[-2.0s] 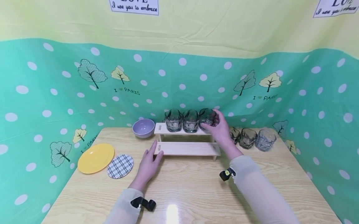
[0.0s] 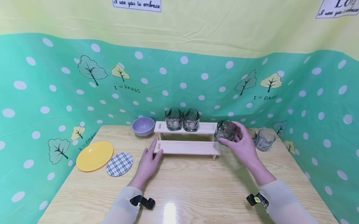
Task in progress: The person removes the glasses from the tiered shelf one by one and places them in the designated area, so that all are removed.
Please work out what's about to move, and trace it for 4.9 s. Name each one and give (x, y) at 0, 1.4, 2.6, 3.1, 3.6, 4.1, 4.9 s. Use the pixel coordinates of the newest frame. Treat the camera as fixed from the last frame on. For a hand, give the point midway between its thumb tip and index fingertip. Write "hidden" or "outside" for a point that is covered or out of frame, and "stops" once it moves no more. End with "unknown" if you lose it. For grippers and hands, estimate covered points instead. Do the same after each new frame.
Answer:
smoky gray glass tumbler: (225, 132) (235, 149) (235, 153) stops
right hand: (226, 130) (235, 148) (235, 153) (234, 154) (236, 149) (228, 135) (201, 120)

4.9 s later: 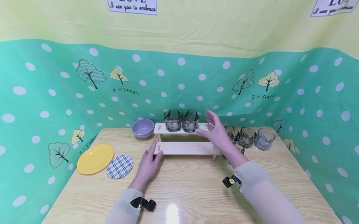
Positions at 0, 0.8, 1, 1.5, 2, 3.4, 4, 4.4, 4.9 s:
smoky gray glass tumbler: (190, 121) (190, 121) (191, 121) (191, 120) (191, 121) (197, 124) (205, 130) (216, 134) (233, 136)
right hand: (200, 120) (189, 116) (188, 115) (188, 116) (188, 116) (193, 121) (202, 127) (214, 130) (231, 132)

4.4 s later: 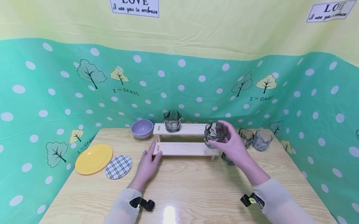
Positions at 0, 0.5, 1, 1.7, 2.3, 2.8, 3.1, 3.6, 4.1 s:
smoky gray glass tumbler: (215, 134) (231, 137) (245, 138) (256, 145) (255, 151) (254, 154) stops
right hand: (213, 131) (230, 133) (244, 134) (256, 141) (256, 148) (254, 151) (254, 151) (252, 151) (255, 149)

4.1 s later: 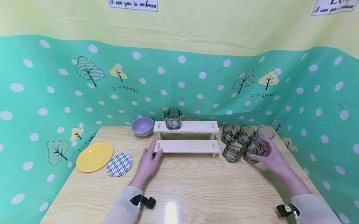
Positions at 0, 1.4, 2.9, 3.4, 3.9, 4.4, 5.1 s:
right hand: (256, 146) (218, 122) (177, 114) (172, 114) stops

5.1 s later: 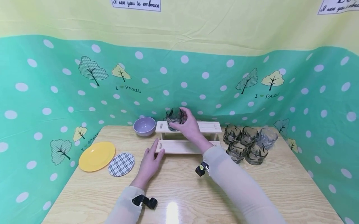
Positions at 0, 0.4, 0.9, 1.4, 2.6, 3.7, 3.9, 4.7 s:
smoky gray glass tumbler: (176, 119) (176, 119) (181, 122) (190, 126) (232, 131) (272, 138) (280, 141) (283, 153)
right hand: (173, 115) (173, 116) (178, 118) (188, 124) (232, 127) (274, 133) (282, 135) (287, 148)

